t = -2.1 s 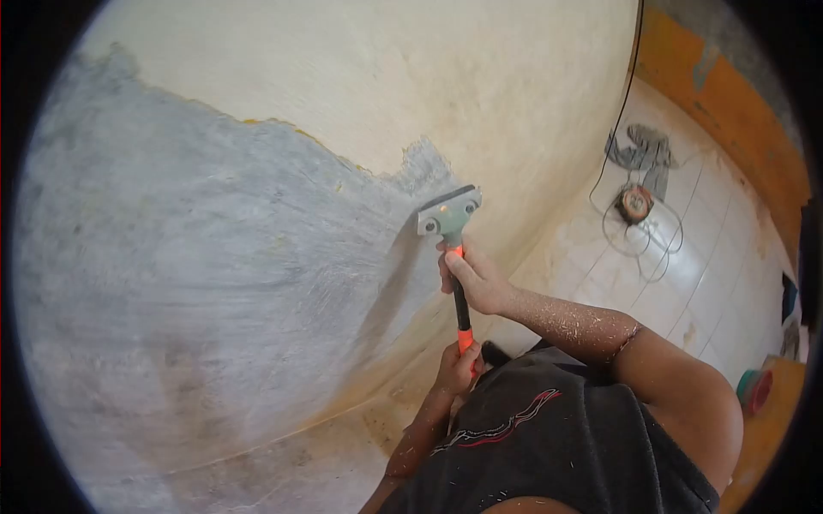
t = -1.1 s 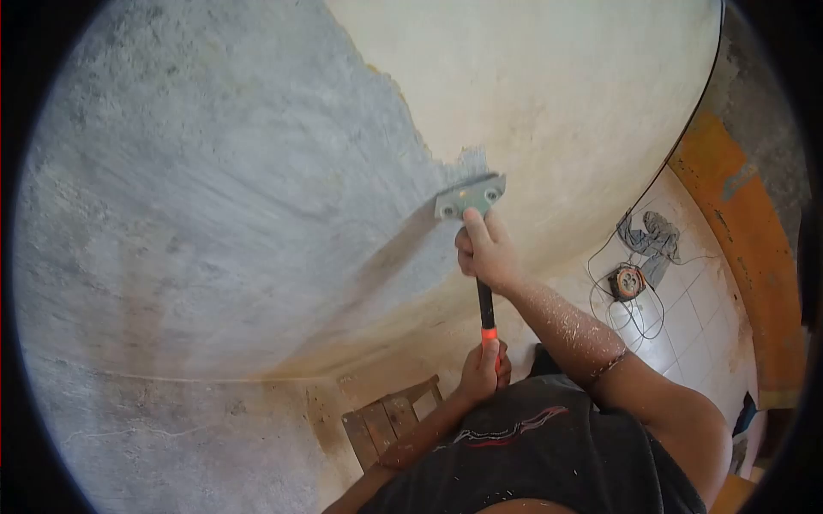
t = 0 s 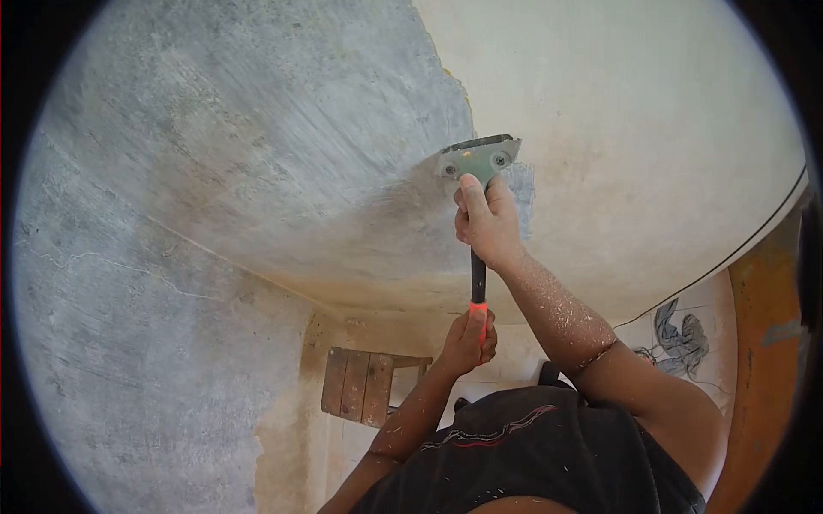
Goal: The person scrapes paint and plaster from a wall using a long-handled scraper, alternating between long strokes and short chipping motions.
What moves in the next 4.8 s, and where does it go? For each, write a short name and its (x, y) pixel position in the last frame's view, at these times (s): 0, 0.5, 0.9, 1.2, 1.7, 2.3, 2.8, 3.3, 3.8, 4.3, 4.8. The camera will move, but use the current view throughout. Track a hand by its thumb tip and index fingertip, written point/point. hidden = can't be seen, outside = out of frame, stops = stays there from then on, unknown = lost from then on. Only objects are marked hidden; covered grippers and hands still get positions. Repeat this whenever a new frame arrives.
long-handled scraper with black and orange handle: (478, 231) (479, 234) (481, 230) (500, 276) (504, 256) (508, 259) (507, 266) (501, 251) (499, 252) (502, 262) (498, 248)
left hand: (478, 307)/(488, 329) (480, 310)/(487, 333) (481, 313)/(488, 336) (491, 337)/(494, 355) (500, 333)/(500, 351) (503, 330)/(501, 348) (506, 335)/(507, 352) (497, 325)/(497, 345) (497, 324)/(497, 344) (501, 329)/(502, 347) (498, 322)/(497, 342)
right hand: (467, 180)/(468, 191) (467, 182)/(470, 194) (470, 179)/(475, 192) (499, 231)/(500, 243) (502, 214)/(500, 218) (506, 208)/(506, 215) (501, 216)/(503, 226) (494, 201)/(497, 211) (492, 202)/(496, 210) (495, 213)/(497, 225) (495, 194)/(496, 202)

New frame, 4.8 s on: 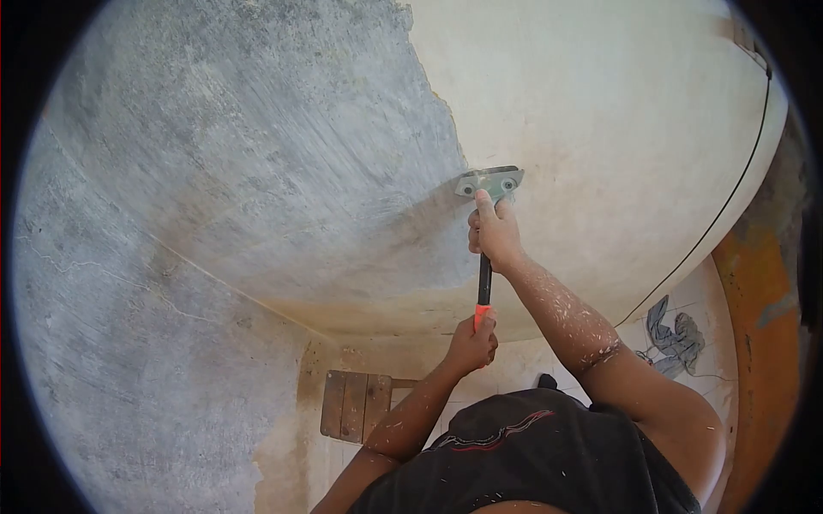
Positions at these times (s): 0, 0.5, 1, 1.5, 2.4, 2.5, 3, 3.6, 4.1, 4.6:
long-handled scraper with black and orange handle: (486, 244) (494, 251) (493, 255) (496, 258) (510, 241) (515, 256) (513, 240) (513, 261) (493, 240) (489, 247)
left hand: (492, 313)/(492, 333) (501, 316)/(503, 335) (499, 321)/(499, 340) (501, 324)/(502, 340) (512, 308)/(512, 328) (519, 322)/(516, 340) (515, 310)/(512, 328) (515, 322)/(513, 344) (496, 307)/(494, 327) (496, 313)/(496, 331)
right hand: (479, 196)/(481, 205) (489, 204)/(490, 214) (487, 210)/(488, 216) (488, 215)/(488, 222) (506, 189)/(506, 199) (511, 205)/(510, 216) (510, 192)/(510, 201) (507, 207)/(506, 218) (486, 192)/(486, 200) (481, 199)/(484, 209)

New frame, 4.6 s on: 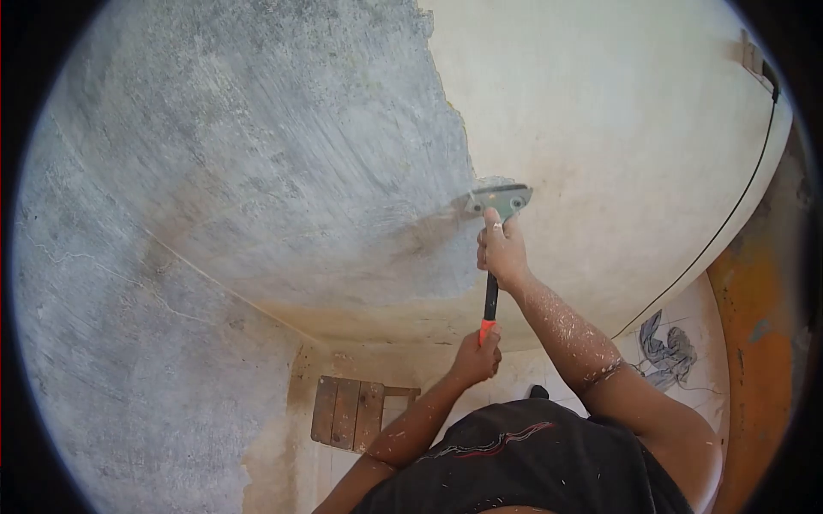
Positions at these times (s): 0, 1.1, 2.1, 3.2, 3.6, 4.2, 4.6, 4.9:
long-handled scraper with black and orange handle: (494, 261) (482, 238) (491, 252) (484, 280) (482, 270) (487, 283) (492, 268) (490, 254)
left hand: (497, 327)/(496, 344) (485, 312)/(483, 332) (494, 323)/(490, 343) (490, 344)/(488, 356) (491, 342)/(477, 336) (499, 349)/(497, 362) (504, 332)/(508, 350) (505, 327)/(507, 343)
right hand: (488, 212)/(490, 222) (477, 185)/(479, 196) (488, 208)/(488, 220) (467, 256)/(474, 251) (481, 237)/(474, 228) (489, 225)/(478, 246) (485, 209)/(479, 228) (490, 193)/(475, 222)

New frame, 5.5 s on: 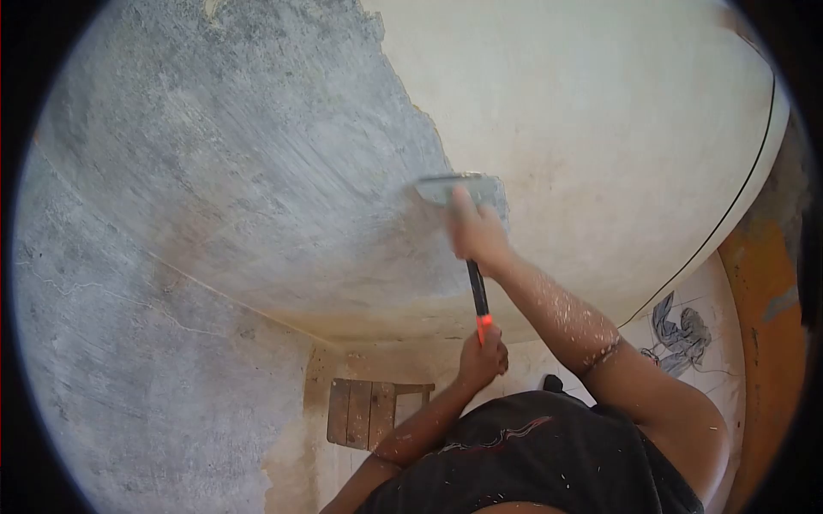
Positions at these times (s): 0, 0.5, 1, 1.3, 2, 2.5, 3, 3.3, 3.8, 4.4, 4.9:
long-handled scraper with black and orange handle: (471, 253) (469, 252) (492, 268) (490, 254) (491, 258) (478, 225) (477, 251) (485, 281) (488, 253) (489, 265) (490, 276)
left hand: (494, 325)/(498, 342) (496, 324)/(499, 343) (509, 338)/(511, 357) (508, 325)/(513, 344) (507, 331)/(510, 349) (494, 307)/(499, 328) (499, 327)/(504, 346) (505, 349)/(508, 368) (509, 329)/(511, 349) (513, 335)/(515, 354) (514, 339)/(518, 360)
right hand: (460, 199)/(451, 225) (454, 187)/(447, 214) (482, 208)/(473, 232) (481, 192)/(472, 217) (484, 208)/(476, 233) (469, 158)/(458, 189) (467, 191)/(460, 218) (476, 224)/(468, 248) (476, 189)/(466, 213) (476, 203)/(470, 230) (474, 219)/(469, 240)

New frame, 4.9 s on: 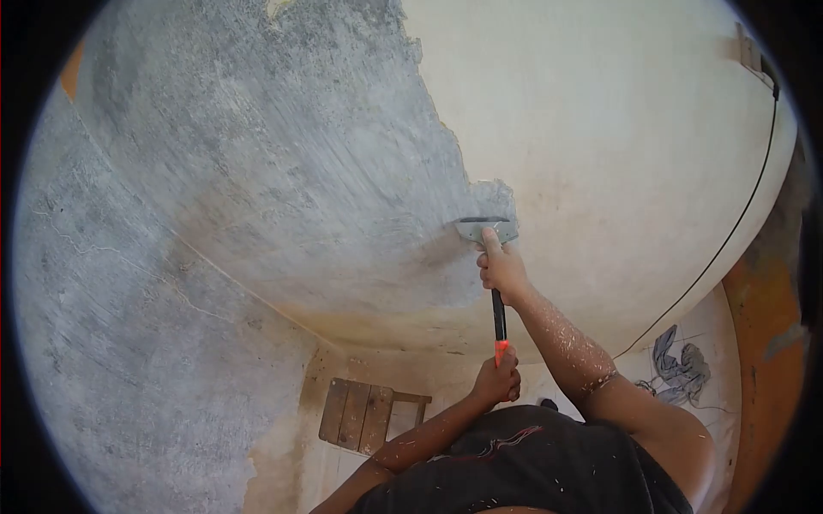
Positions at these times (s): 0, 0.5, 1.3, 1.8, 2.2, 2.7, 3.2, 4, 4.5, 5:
long-handled scraper with black and orange handle: (495, 284) (488, 257) (490, 257) (498, 260) (497, 255) (501, 270) (500, 274) (501, 270) stops
left hand: (512, 345)/(514, 367) (504, 329)/(506, 353) (511, 325)/(514, 349) (515, 328)/(517, 352) (515, 323)/(518, 348) (516, 334)/(518, 356) (517, 338)/(519, 361) (514, 338)/(515, 359) stops
right hand: (485, 230)/(480, 249) (479, 197)/(471, 217) (479, 199)/(474, 221) (489, 202)/(484, 224) (487, 192)/(479, 215) (490, 212)/(485, 235) (492, 215)/(486, 237) (497, 210)/(487, 232) (497, 198)/(482, 221) (495, 205)/(483, 227)

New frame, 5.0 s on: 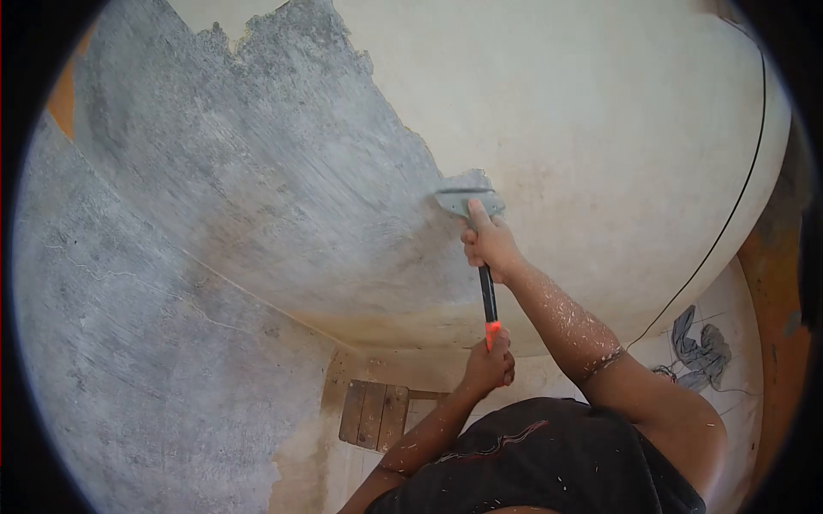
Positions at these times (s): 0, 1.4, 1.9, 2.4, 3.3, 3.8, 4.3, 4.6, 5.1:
long-handled scraper with black and orange handle: (484, 262) (472, 252) (471, 256) (484, 272) (477, 255) (478, 237) (481, 240) (483, 248) (459, 230)
left hand: (503, 329)/(505, 351) (499, 319)/(504, 344) (499, 323)/(503, 345) (509, 329)/(508, 351) (505, 323)/(508, 346) (502, 301)/(518, 332) (502, 301)/(512, 333) (511, 311)/(514, 340) (487, 302)/(491, 330)
right hand: (472, 201)/(464, 224) (452, 192)/(452, 214) (452, 198)/(452, 220) (467, 211)/(466, 233) (462, 202)/(459, 228) (448, 188)/(462, 210) (452, 190)/(463, 209) (456, 195)/(468, 216) (433, 172)/(442, 196)

